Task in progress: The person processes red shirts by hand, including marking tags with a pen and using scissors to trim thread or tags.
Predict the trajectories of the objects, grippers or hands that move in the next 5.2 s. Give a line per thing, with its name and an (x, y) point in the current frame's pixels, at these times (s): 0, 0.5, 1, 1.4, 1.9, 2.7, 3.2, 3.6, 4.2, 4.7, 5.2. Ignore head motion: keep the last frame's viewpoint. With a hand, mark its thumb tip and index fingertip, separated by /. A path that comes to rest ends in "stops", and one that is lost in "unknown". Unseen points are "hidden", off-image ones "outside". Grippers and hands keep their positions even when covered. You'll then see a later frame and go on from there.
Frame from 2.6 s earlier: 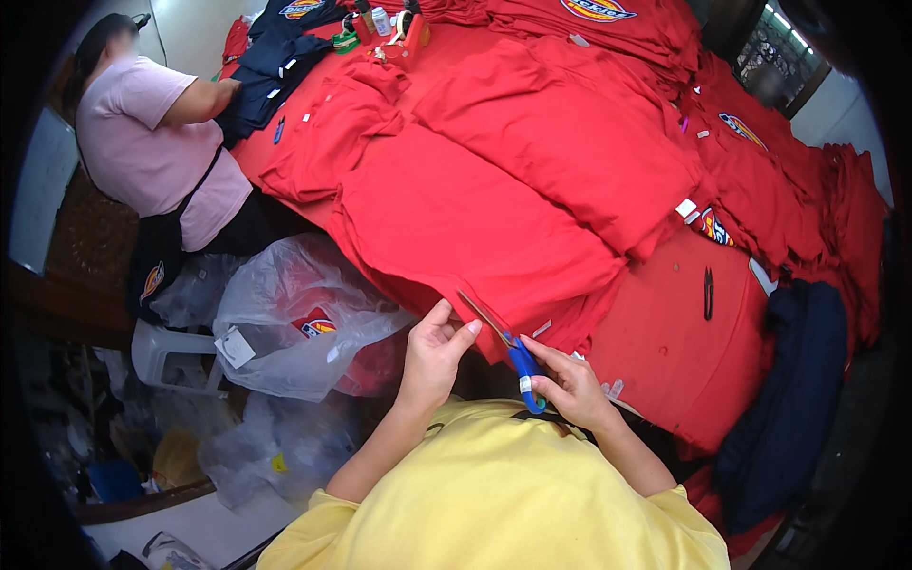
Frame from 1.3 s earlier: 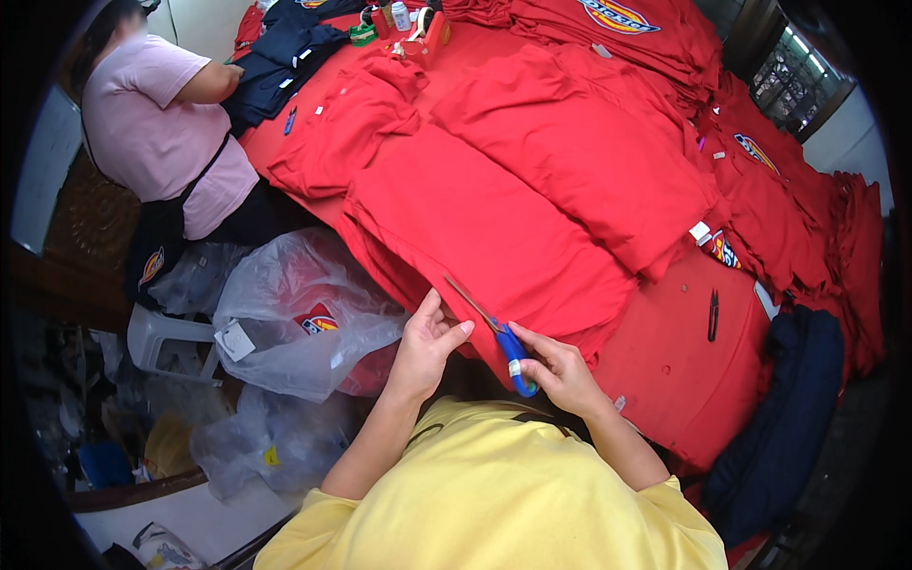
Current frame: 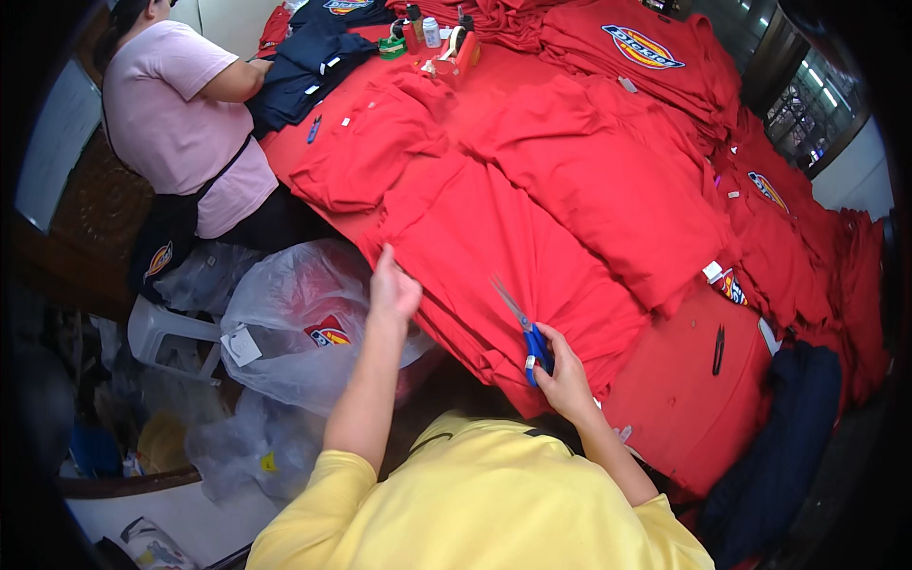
blue-handled scissors: (527, 328) (508, 309) (486, 282) (577, 304) (636, 372) (586, 268) (732, 329) (578, 395) (577, 391) (559, 412) (557, 413)
red T-shirt with white tag: (492, 271) (499, 263) (502, 262) (483, 270) (483, 270) (471, 269) (499, 275) (529, 295) (526, 285) (522, 294) (528, 294)
left hand: (401, 247)/(419, 240) (414, 237)/(418, 225) (436, 240)/(439, 224) (323, 199)/(316, 191) (461, 416)/(460, 412) (504, 403)/(509, 393) (487, 371)/(482, 369) (476, 353)/(484, 356) (518, 376)/(518, 356) (523, 383)/(529, 368) (531, 386)/(536, 367)
right hand: (536, 365)/(542, 327) (524, 351)/(530, 306) (505, 317)/(505, 278) (576, 348)/(583, 304) (626, 407)/(643, 371) (579, 291)/(573, 264) (720, 336)/(726, 327) (580, 430)/(585, 389) (573, 425)/(580, 385) (568, 449)/(577, 406) (565, 449)/(576, 404)

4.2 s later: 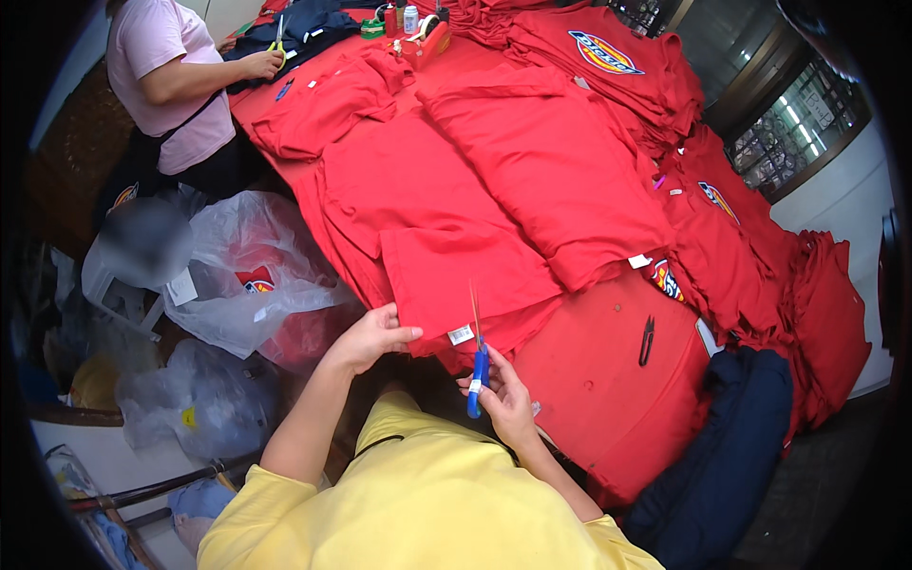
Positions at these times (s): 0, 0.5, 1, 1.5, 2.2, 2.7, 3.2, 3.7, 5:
blue-handled scissors: (480, 352) (456, 370) (454, 368) (470, 365) (507, 353) (496, 363) (452, 363) (443, 365) (529, 276)
left hand: (418, 325)/(422, 310) (420, 331)/(428, 317) (426, 333)/(433, 313) (429, 320)/(434, 304) (430, 294)/(432, 277) (422, 293)/(417, 273) (404, 287)/(406, 288) (408, 291)/(403, 292) (439, 347)/(442, 340)
right hand: (473, 388)/(485, 348) (465, 413)/(477, 366) (460, 410)/(475, 362) (472, 404)/(484, 364) (503, 389)/(518, 345) (507, 393)/(495, 363) (490, 378)/(449, 374) (464, 389)/(441, 367) (506, 301)/(526, 277)

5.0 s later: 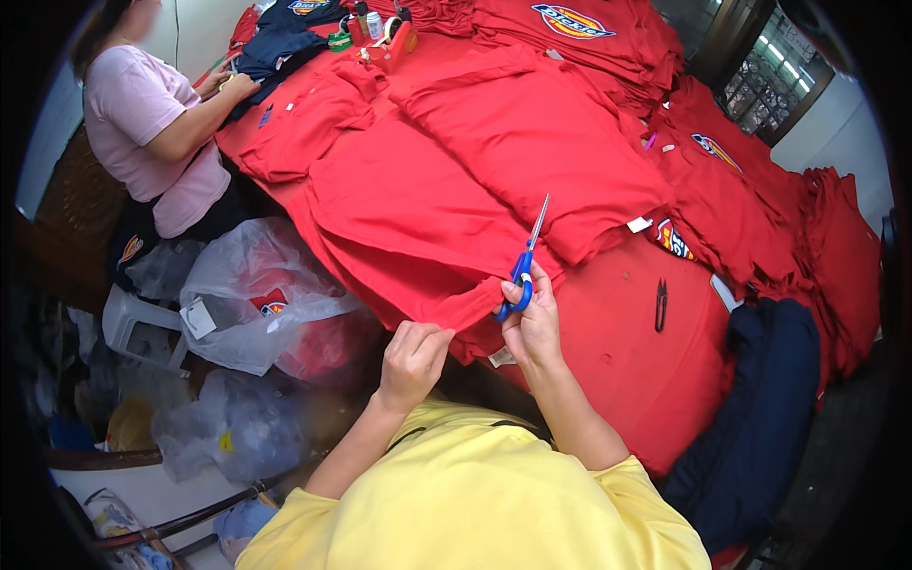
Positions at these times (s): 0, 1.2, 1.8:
blue-handled scissors: (527, 256) (526, 346) (521, 357)
left hand: (446, 340)/(448, 332) (459, 302)/(459, 301) (451, 341)/(450, 347)
right hand: (507, 284)/(525, 258) (550, 386)/(546, 341) (555, 389)/(544, 351)

